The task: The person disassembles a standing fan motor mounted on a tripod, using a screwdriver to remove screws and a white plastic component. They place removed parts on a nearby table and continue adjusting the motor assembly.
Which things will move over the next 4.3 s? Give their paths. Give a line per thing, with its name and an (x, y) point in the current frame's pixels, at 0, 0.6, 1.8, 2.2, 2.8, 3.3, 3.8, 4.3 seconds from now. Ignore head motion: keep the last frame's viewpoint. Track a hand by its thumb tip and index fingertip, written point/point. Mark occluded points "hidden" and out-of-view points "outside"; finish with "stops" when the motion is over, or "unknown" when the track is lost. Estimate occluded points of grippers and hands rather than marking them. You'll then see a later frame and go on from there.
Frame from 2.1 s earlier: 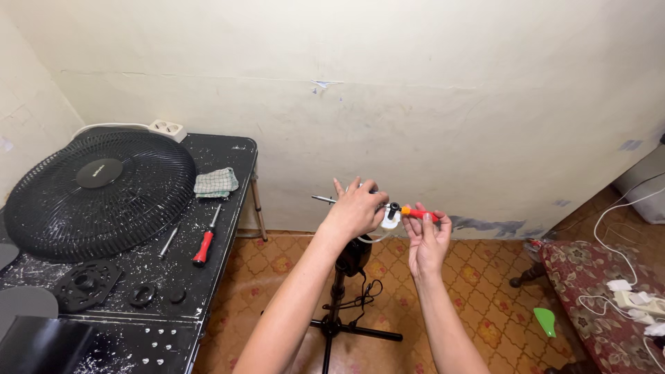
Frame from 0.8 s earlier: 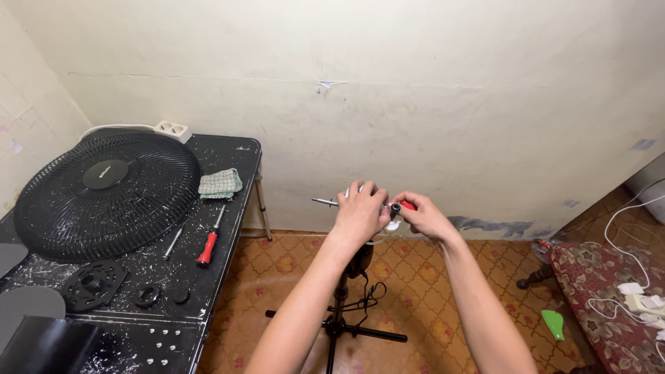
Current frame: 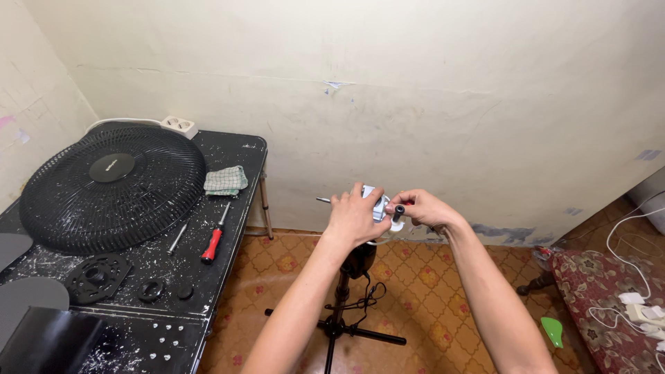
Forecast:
red and orange screwdriver: (408, 203) (411, 205) (417, 210) (387, 211) (402, 240) (369, 275) (328, 263) hidden
fan motor on black stand: (376, 208) (379, 210) (374, 212) (391, 229) stops
small silver screw: hidden hidden (390, 221) (376, 225) (355, 230) (305, 250) (256, 275) hidden
left hand: (387, 220)/(379, 193) (391, 221)/(383, 197) (361, 193)/(368, 182) (327, 195)/(374, 175) (313, 198)/(363, 174) (250, 226)/(303, 190) (198, 261)/(247, 218) (180, 278)/(231, 240)
right hand: (388, 208)/(391, 214) (394, 211)/(392, 214) (394, 227)/(390, 220) (368, 235)/(359, 221) (383, 240)/(383, 208) (360, 246)/(350, 231) (309, 262)/(303, 255) (238, 299)/(226, 292)

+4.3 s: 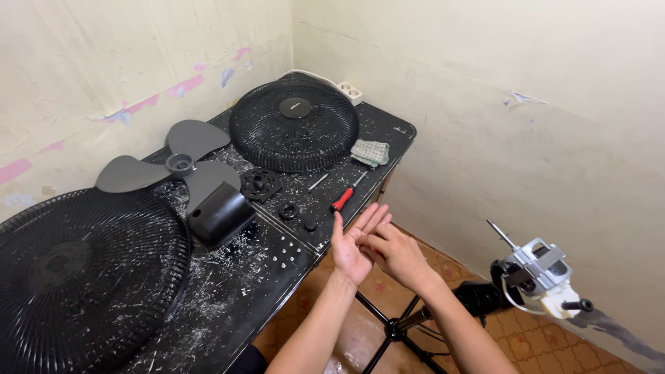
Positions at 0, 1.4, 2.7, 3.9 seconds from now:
red and orange screwdriver: hidden (368, 239) (455, 267) (637, 341)
left hand: (333, 211)/(378, 202) (265, 242)/(266, 241) (266, 248)/(269, 243) (537, 326)/(486, 274)
right hand: (365, 253)/(361, 241) (364, 233)/(361, 216) (450, 264)/(450, 241) outside/(658, 305)

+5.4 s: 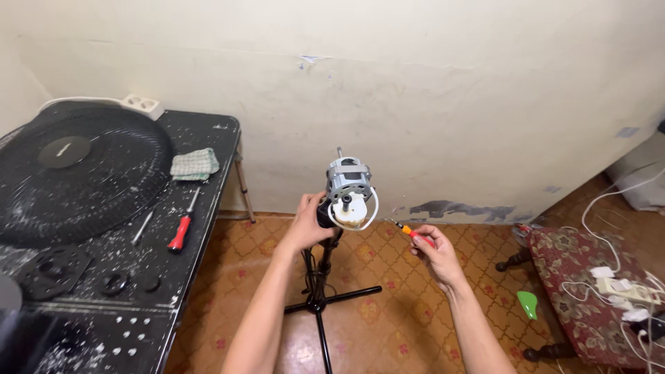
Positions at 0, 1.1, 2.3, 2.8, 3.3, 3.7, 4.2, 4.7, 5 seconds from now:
red and orange screwdriver: (415, 235) (398, 251) (374, 227) (378, 213) (387, 210) (392, 213) (390, 221) (399, 183) (399, 175)
fan motor on black stand: (349, 190) (360, 190) (346, 195) (353, 185) (361, 194) (366, 199) (358, 193) (363, 191) (367, 186)
left hand: (334, 229)/(323, 191) (347, 222)/(327, 190) (341, 245)/(324, 196) (349, 226)/(325, 213) (362, 240)/(337, 229) (388, 244)/(344, 208) (376, 220)/(335, 187) (366, 224)/(351, 193) (372, 219)/(361, 197)
right hand: (417, 237)/(417, 233) (400, 251)/(394, 249) (355, 231)/(360, 226) (362, 214)/(358, 205) (378, 216)/(367, 203) (382, 221)/(372, 207) (386, 213)/(377, 206) (376, 189)/(382, 179) (379, 182)/(378, 171)

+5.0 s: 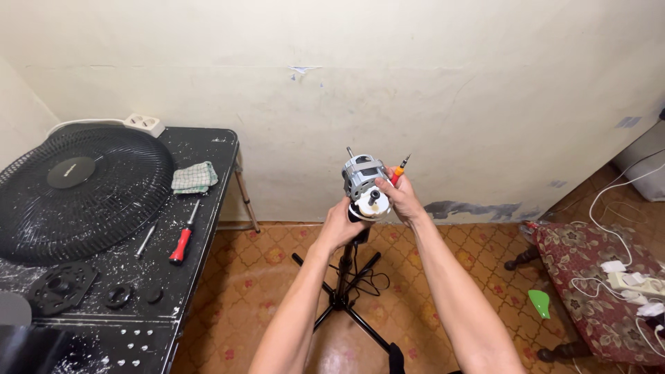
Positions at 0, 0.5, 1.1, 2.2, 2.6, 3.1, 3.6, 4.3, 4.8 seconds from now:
red and orange screwdriver: (397, 173) (391, 175) (399, 218) (376, 232) (379, 232) (371, 230) (366, 240) (355, 238) (354, 239)
fan motor on black stand: (366, 185) (360, 186) (365, 181) (346, 188) (360, 190) (347, 190) (353, 188) stops
left hand: (372, 218)/(360, 197) (383, 226)/(326, 177) (381, 211)/(341, 158) (361, 236)/(326, 206) (363, 236)/(348, 209) (332, 223)/(324, 210) (337, 219)/(330, 201) stops
right hand: (378, 180)/(376, 171) (370, 178)/(371, 172) (378, 219)/(390, 219) (360, 237)/(370, 234) (362, 238)/(371, 236) (367, 235)/(366, 233) (362, 242)/(360, 242) (349, 237)/(352, 233) (348, 237)/(352, 226)

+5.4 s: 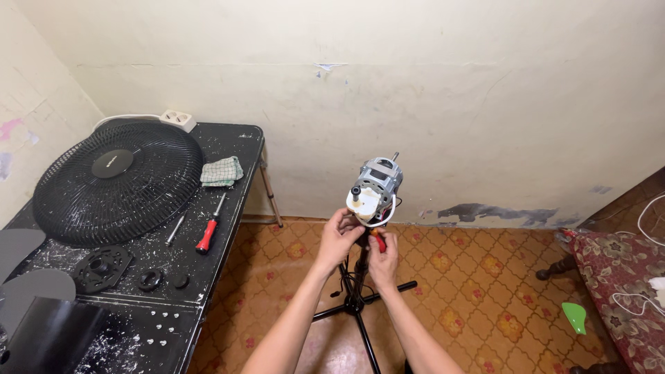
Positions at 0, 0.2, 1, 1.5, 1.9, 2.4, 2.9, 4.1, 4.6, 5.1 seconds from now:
left hand: (362, 227)/(357, 209) (366, 228)/(364, 217) (371, 231)/(368, 216) (368, 235)/(367, 220) (366, 237)/(365, 221) (369, 238)/(366, 224) (380, 237)/(365, 217) (383, 237)/(362, 210) (377, 238)/(351, 216) (371, 243)/(361, 240)
right hand: (371, 238)/(375, 232) (369, 239)/(372, 234) (371, 241)/(377, 236) (372, 242)/(377, 232) (373, 245)/(377, 235) (371, 244)/(375, 237) (377, 244)/(381, 240) (374, 243)/(385, 243) (375, 253)/(378, 246) (366, 254)/(369, 248)

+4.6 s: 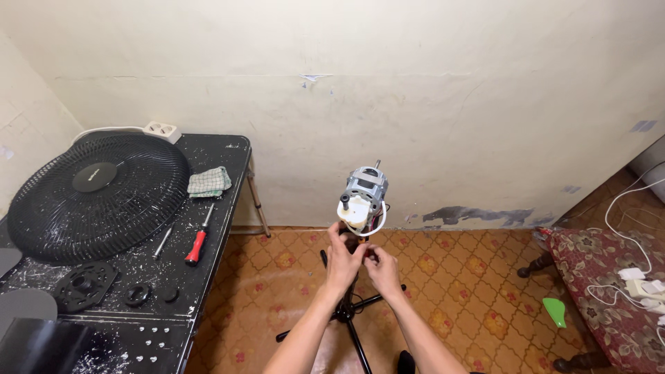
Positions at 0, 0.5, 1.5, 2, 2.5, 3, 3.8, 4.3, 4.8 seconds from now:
left hand: (366, 242)/(340, 221) (361, 247)/(351, 245) (362, 245)/(357, 238) (377, 242)/(366, 232) (361, 230)/(366, 227) (365, 232)/(367, 228) (365, 232)/(368, 229) (369, 237)/(368, 230) (370, 243)/(368, 241)

